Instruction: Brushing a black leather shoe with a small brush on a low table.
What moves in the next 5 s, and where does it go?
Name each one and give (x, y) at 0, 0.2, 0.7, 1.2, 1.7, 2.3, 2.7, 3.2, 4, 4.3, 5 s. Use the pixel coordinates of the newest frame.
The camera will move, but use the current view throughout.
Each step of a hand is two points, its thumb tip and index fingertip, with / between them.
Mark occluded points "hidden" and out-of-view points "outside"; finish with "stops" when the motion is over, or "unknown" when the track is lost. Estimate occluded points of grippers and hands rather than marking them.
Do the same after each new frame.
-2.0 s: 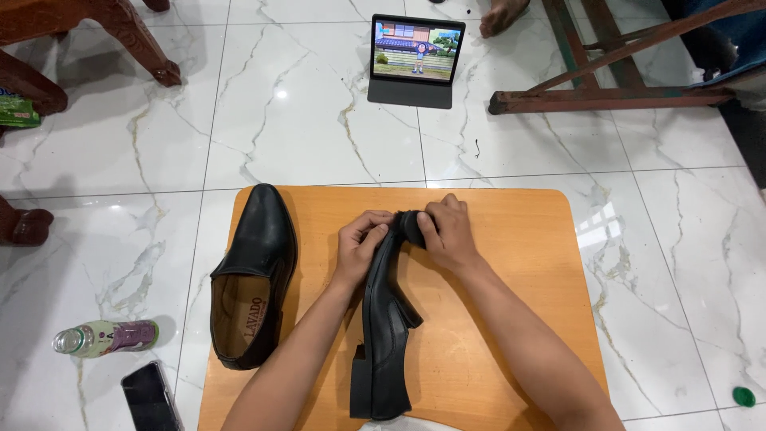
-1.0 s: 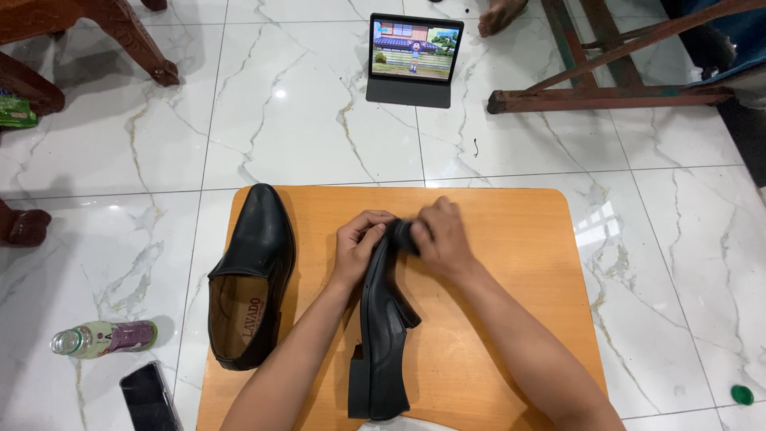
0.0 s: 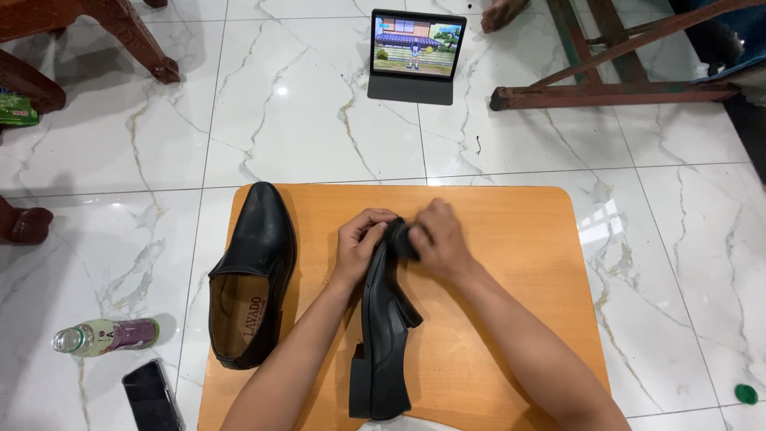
black leather slip-on shoe: (384, 320) (384, 319) (382, 319) (382, 320) (382, 321) (383, 315) (384, 316) (384, 308) (386, 308) (387, 308) (397, 309)
small black shoe brush: (406, 239) (409, 229) (401, 254) (409, 231) (406, 246) (397, 248) (402, 254) (397, 271) (391, 252) (390, 247) (415, 214)
left hand: (386, 223)/(395, 219) (384, 222)/(394, 219) (385, 220)/(395, 218) (384, 221)/(392, 219) (380, 222)/(393, 220) (379, 220)/(388, 218) (379, 221)/(388, 217) (364, 215)/(371, 214) (365, 212)/(372, 211) (364, 212)/(372, 210) (387, 251)/(399, 212)
right hand: (412, 229)/(419, 235) (410, 224)/(418, 230) (401, 238)/(409, 240) (411, 224)/(418, 233) (406, 234)/(419, 226) (384, 267)/(412, 247) (395, 273)/(408, 242) (396, 289)/(409, 258) (394, 270)/(408, 248) (384, 270)/(409, 246) (420, 222)/(433, 224)

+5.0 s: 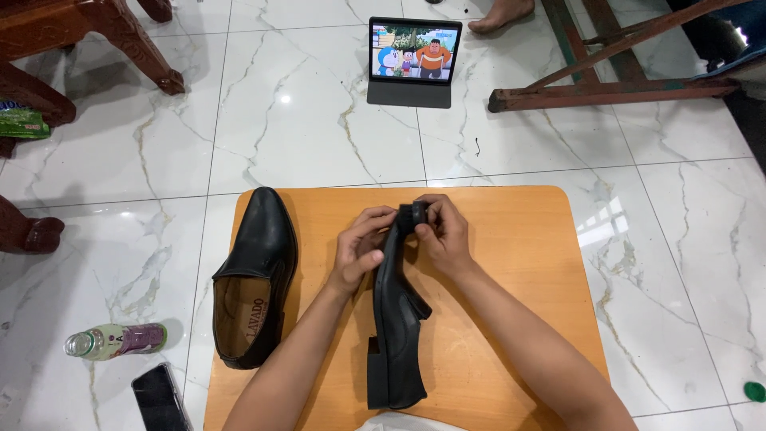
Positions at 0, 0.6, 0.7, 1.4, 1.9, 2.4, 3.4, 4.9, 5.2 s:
black leather slip-on shoe: (396, 311) (382, 305) (377, 305) (366, 307) (389, 303) (369, 276) (371, 280) (379, 290) (377, 289)
small black shoe brush: (413, 217) (410, 217) (401, 232) (414, 211) (409, 212) (398, 225) (404, 227) (415, 228) (418, 243)
left hand: (385, 254)/(397, 215) (375, 249)/(391, 198) (369, 247)/(389, 196) (374, 234)/(388, 213) (389, 246)/(385, 243) (358, 209)/(359, 212) (359, 209)/(359, 215) (377, 221)/(375, 218) (376, 222)/(373, 218)
right hand: (417, 225)/(431, 226) (399, 236)/(423, 226) (392, 248)/(416, 235) (416, 216)/(424, 201) (411, 216)/(420, 204) (407, 237)/(406, 213) (415, 218)/(404, 217) (419, 203)/(421, 235) (413, 217)/(417, 236)

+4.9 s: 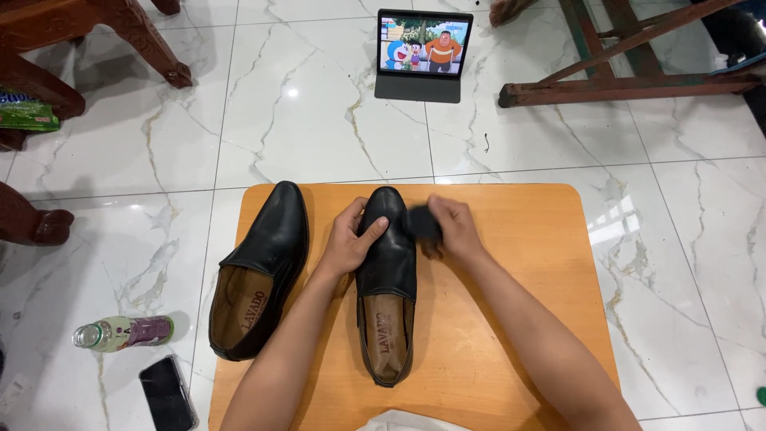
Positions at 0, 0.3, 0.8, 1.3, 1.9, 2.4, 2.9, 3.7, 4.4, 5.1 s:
black leather slip-on shoe: (387, 285) (384, 284) (381, 282) (380, 282) (379, 278) (394, 273) (397, 245) (388, 232) (392, 238) (396, 235)
small black shoe brush: (424, 224) (426, 239) (427, 263) (424, 238) (422, 229) (441, 214) (423, 242) (419, 225) (422, 230) (427, 218)
left hand: (386, 216)/(384, 213) (384, 217)/(382, 213) (378, 214)/(376, 211) (375, 214)/(374, 210) (365, 209)/(366, 202) (399, 251)/(396, 222) (374, 233)/(393, 205) (368, 230)/(379, 201) (366, 233)/(368, 234) (369, 230)/(366, 235)
right hand: (429, 198)/(429, 230) (422, 213)/(425, 232) (414, 229)/(418, 241) (422, 208)/(427, 232) (424, 202)/(428, 230) (456, 184)/(447, 213) (435, 210)/(433, 230) (428, 203)/(432, 231) (431, 204)/(437, 235) (440, 191)/(443, 227)

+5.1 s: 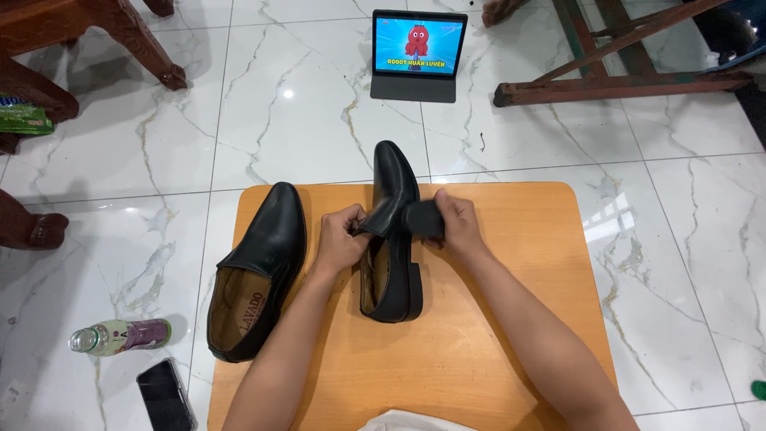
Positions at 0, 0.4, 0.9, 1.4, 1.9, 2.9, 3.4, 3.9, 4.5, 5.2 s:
small black shoe brush: (424, 218) (423, 214) (410, 256) (428, 210) (406, 256) (418, 249) (416, 227) (412, 258) (419, 244) (419, 225)
right hand: (436, 191)/(439, 227) (433, 192)/(432, 235) (420, 212)/(420, 243) (439, 189)/(440, 225) (418, 215)/(421, 240) (424, 211)/(436, 247) (428, 203)/(437, 240) (418, 225)/(434, 250) (431, 209)/(441, 241) (434, 202)/(440, 237)

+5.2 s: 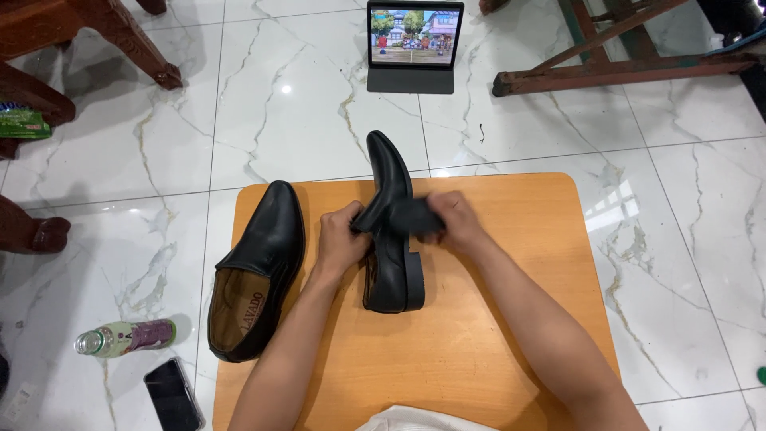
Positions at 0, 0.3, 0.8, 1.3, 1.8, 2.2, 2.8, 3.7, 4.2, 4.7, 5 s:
small black shoe brush: (415, 217) (417, 217) (408, 237) (409, 214) (421, 195) (409, 242) (405, 240) (409, 233) (421, 200) (421, 214) (420, 221)
right hand: (430, 192)/(437, 228) (426, 197)/(434, 233) (417, 221)/(431, 240) (431, 195)/(438, 232) (435, 187)/(436, 223) (421, 215)/(431, 241) (421, 215)/(431, 239) (423, 204)/(427, 235) (437, 187)/(436, 221) (434, 192)/(435, 224) (434, 200)/(438, 223)

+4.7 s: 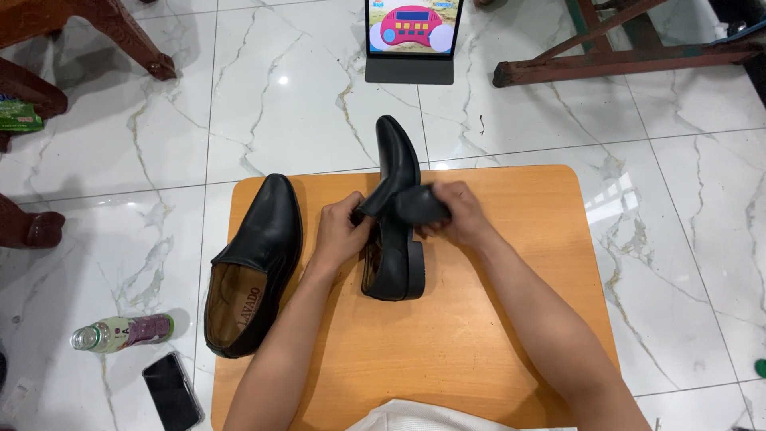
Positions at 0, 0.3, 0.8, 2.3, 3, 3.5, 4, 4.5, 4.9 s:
small black shoe brush: (421, 206) (419, 212) (410, 231) (416, 225) (435, 205) (428, 221) (423, 229) (433, 202) (420, 216)
right hand: (434, 183)/(435, 215) (434, 191)/(438, 215) (419, 209)/(434, 231) (422, 203)/(431, 213) (431, 184)/(431, 193) (425, 197)/(431, 202) (425, 192)/(431, 205) (440, 166)/(443, 201) (439, 167)/(435, 208)

